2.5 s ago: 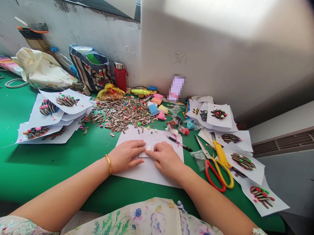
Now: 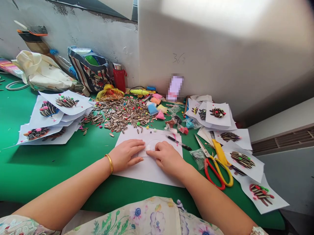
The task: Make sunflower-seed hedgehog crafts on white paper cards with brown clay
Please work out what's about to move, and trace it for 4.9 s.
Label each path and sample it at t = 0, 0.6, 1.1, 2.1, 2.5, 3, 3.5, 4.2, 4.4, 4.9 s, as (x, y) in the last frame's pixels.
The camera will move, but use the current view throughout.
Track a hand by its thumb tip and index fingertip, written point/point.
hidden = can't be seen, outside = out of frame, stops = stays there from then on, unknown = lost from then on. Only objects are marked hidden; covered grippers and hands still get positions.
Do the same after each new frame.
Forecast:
left hand: (142, 158)/(147, 148) (142, 160)/(148, 150) (143, 160)/(149, 148) (151, 131)/(150, 132) (154, 135)/(150, 141) (152, 137)/(150, 142) (155, 141)/(152, 147) (155, 141)/(152, 145) (155, 142)/(152, 145) (156, 143)/(153, 147)
right hand: (157, 156)/(146, 152) (158, 155)/(147, 150) (162, 150)/(153, 142) (161, 149)/(153, 144) (157, 141)/(154, 135) (152, 140)/(150, 141) (154, 144)/(151, 143) (155, 142)/(153, 142) stops

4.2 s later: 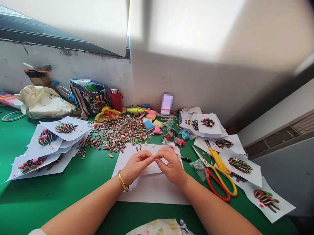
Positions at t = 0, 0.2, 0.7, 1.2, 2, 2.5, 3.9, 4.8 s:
left hand: (156, 158)/(153, 163) (155, 158)/(153, 162) (156, 160)/(154, 164) (157, 161)/(153, 163) (157, 162)/(153, 164) (157, 161)/(154, 163) (150, 151)/(151, 155) (149, 150)/(150, 154)

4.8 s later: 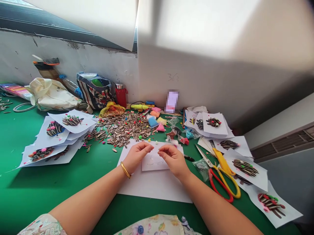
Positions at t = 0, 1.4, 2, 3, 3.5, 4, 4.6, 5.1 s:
right hand: (159, 153)/(159, 150) (157, 156)/(159, 158) (158, 153)/(157, 158) (156, 157)/(160, 159) (158, 155)/(155, 156) (155, 159)/(151, 158) (153, 160)/(150, 160) (154, 160)/(149, 160)

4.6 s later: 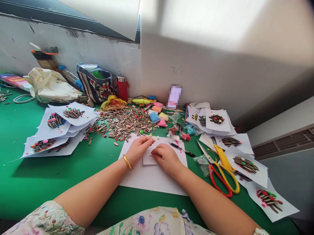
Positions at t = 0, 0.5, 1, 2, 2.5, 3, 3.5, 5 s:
left hand: (154, 140)/(155, 142) (154, 140)/(155, 143) (154, 141)/(154, 143) (161, 149)/(159, 156) (161, 149)/(158, 154) (161, 149)/(157, 153) (160, 149)/(157, 153) (154, 139)/(154, 142)
right hand: (154, 155)/(151, 154) (155, 154)/(150, 154) (158, 155)/(151, 154) (159, 152)/(156, 150) (160, 151)/(158, 151) (161, 150)/(159, 151) (162, 149)/(159, 150) (160, 149)/(156, 151)

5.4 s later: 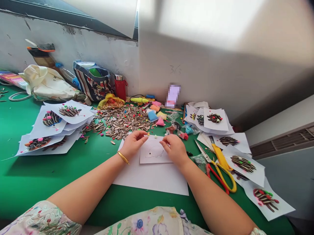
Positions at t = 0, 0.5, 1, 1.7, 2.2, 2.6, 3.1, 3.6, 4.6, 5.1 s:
small plastic bag of red clay: (184, 136) (184, 136) (184, 135) (184, 135) (180, 132) (164, 141) (162, 142) (161, 142) (161, 142) (181, 135)
left hand: (149, 137)/(148, 135) (146, 137)/(149, 132) (151, 140)/(151, 141) (149, 132)/(149, 133) (152, 136)/(153, 136) (158, 144)/(160, 139) (159, 142)/(158, 143) (159, 144)/(160, 142) (157, 142)/(159, 142) (150, 132)/(151, 135)
right hand: (161, 142)/(162, 144) (160, 139)/(159, 140) (183, 130)/(179, 129) (188, 131)/(183, 129) (180, 134)/(177, 132) (164, 145)/(161, 141) (159, 148)/(159, 142) (161, 145)/(161, 142) (160, 143)/(161, 143) (182, 134)/(180, 134)

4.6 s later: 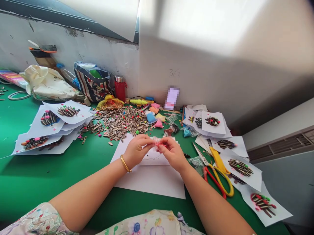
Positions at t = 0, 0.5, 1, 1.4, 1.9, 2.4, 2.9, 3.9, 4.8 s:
small plastic bag of red clay: (158, 144) (179, 137) stops
tiny red clay bit: hidden (147, 137) (148, 138) (151, 137) (148, 137) (147, 132) (147, 133) (146, 134) (145, 153)
left hand: (155, 144)/(156, 144) (148, 134)/(149, 137) (148, 135)/(149, 139) (150, 138)/(152, 134) (150, 137)/(148, 141) (146, 133)/(147, 133) (146, 134)/(148, 134) (148, 135)/(147, 137) (146, 152)/(146, 155)
right hand: (158, 145)/(159, 145) (180, 136)/(178, 137) (163, 145)/(159, 141) (161, 148)/(156, 145) (159, 150)/(154, 149) (158, 154)/(153, 148) (158, 154)/(153, 148) (155, 157)/(152, 147) (155, 157)/(152, 147)

